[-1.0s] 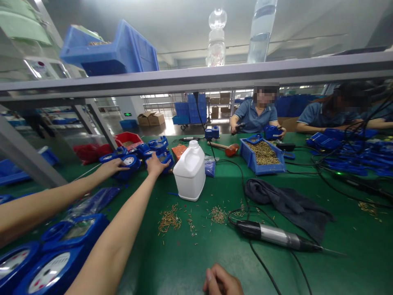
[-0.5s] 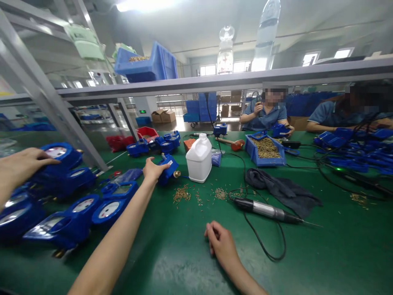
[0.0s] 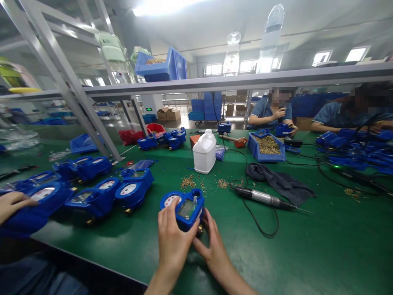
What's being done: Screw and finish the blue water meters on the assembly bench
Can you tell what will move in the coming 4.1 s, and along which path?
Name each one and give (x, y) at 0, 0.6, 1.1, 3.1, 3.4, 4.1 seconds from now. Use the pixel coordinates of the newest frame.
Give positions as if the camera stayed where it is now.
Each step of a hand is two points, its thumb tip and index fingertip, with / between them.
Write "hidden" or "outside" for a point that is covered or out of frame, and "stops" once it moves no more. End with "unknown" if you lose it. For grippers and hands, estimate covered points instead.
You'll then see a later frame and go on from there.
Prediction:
blue water meter: (183, 209) (194, 212) (214, 220) hidden (213, 202) (213, 217)
left hand: (196, 216)/(179, 197) (180, 212)/(183, 202) (198, 230)/(198, 219) (149, 165)/(146, 164) (150, 163)/(147, 162) (148, 142)/(146, 145)
right hand: (195, 234)/(206, 209) (210, 220)/(209, 198) (221, 199)/(218, 194) unknown

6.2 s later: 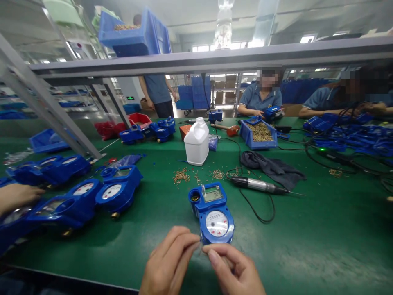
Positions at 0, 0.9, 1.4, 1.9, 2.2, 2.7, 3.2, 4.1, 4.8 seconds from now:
blue water meter: (212, 213) (213, 211) (212, 212) (205, 219) (199, 222) (208, 215) (208, 211) (206, 214) (204, 215)
small blue plugs: (202, 247) hidden hidden (251, 245) (246, 244) (239, 243) (230, 241) hidden hidden
left hand: (192, 243)/(201, 240) (188, 229)/(201, 216) (202, 210)/(190, 201) (197, 209)/(189, 197) (188, 207)/(187, 197) (211, 239)/(220, 226) (223, 246)/(236, 238) (210, 241)/(218, 229) (210, 237)/(214, 228)
right hand: (210, 251)/(204, 255) (221, 236)/(219, 239) (221, 236)/(219, 237) (251, 233)/(247, 227) (235, 235)/(229, 233) (231, 232)/(224, 228) (232, 232)/(229, 248) (218, 227)/(212, 228) (217, 229)/(212, 229)

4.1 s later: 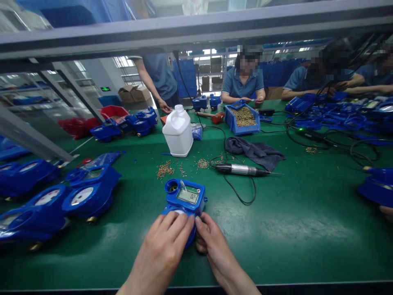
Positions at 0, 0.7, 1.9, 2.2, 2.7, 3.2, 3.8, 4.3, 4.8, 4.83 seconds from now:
blue water meter: (184, 206) (184, 207) (171, 210) stops
left hand: (187, 233)/(196, 219) (190, 227)/(193, 218) (161, 227)/(161, 208) (194, 242)/(203, 230) (201, 240)/(207, 238) (195, 223)/(201, 214) (196, 228)/(202, 218) (164, 227)/(167, 210) (156, 209)/(161, 195) (158, 212)/(162, 197)
right hand: (197, 217)/(194, 218) (197, 219)/(194, 218) (207, 218)/(201, 227) (207, 220)/(201, 235) (205, 224)/(205, 242) (204, 213)/(203, 221) (202, 214)/(201, 223) (202, 213)/(200, 222) (198, 209)/(202, 215) (199, 207)/(203, 212)

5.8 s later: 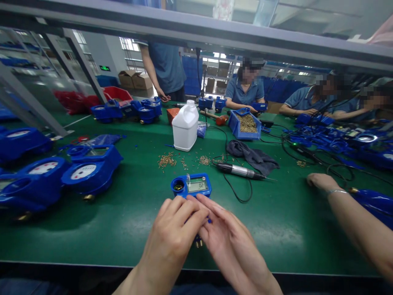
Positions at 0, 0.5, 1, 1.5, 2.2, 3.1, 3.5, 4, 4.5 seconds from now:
blue water meter: (192, 193) (192, 193) (188, 201) (188, 196) (189, 196) (193, 197) (189, 203) (145, 198) (125, 184)
left hand: (205, 220)/(212, 215) (153, 201)/(153, 200) (149, 208)/(153, 207) (159, 197)/(163, 198) (164, 197)/(169, 201) (171, 190)/(174, 196) (168, 186)/(171, 192) (119, 188)/(128, 182) (123, 199)/(115, 178)
right hand: (216, 206)/(202, 193) (208, 207)/(203, 206) (190, 225)/(193, 223) (201, 218)/(209, 215) (200, 217)/(208, 215) (202, 217)/(209, 215) (209, 203)/(212, 201) (144, 201)/(149, 202) (125, 188)/(128, 192)

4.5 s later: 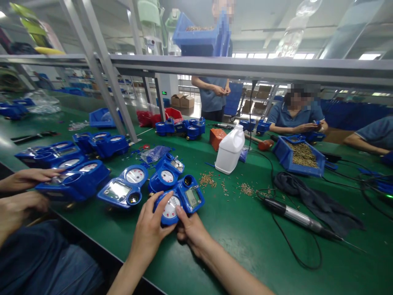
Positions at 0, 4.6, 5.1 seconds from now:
blue water meter: (178, 202) (178, 185) (178, 185)
right hand: (178, 206)/(175, 208) (307, 284)/(289, 280) (271, 254)/(265, 256)

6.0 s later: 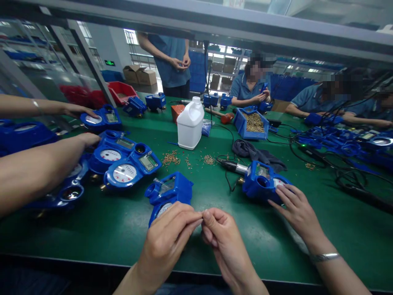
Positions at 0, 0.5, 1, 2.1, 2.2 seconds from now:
blue water meter: (170, 197) (168, 205) (184, 205) (190, 205) (188, 205)
left hand: (196, 222)/(204, 221) (142, 206)/(143, 204) (167, 214)/(173, 213) (176, 201)/(172, 184) (175, 201)/(171, 184)
right hand: (286, 204)/(285, 197) (161, 249)/(165, 232) (180, 240)/(186, 231) (185, 232)/(188, 229) (185, 231)/(189, 230)

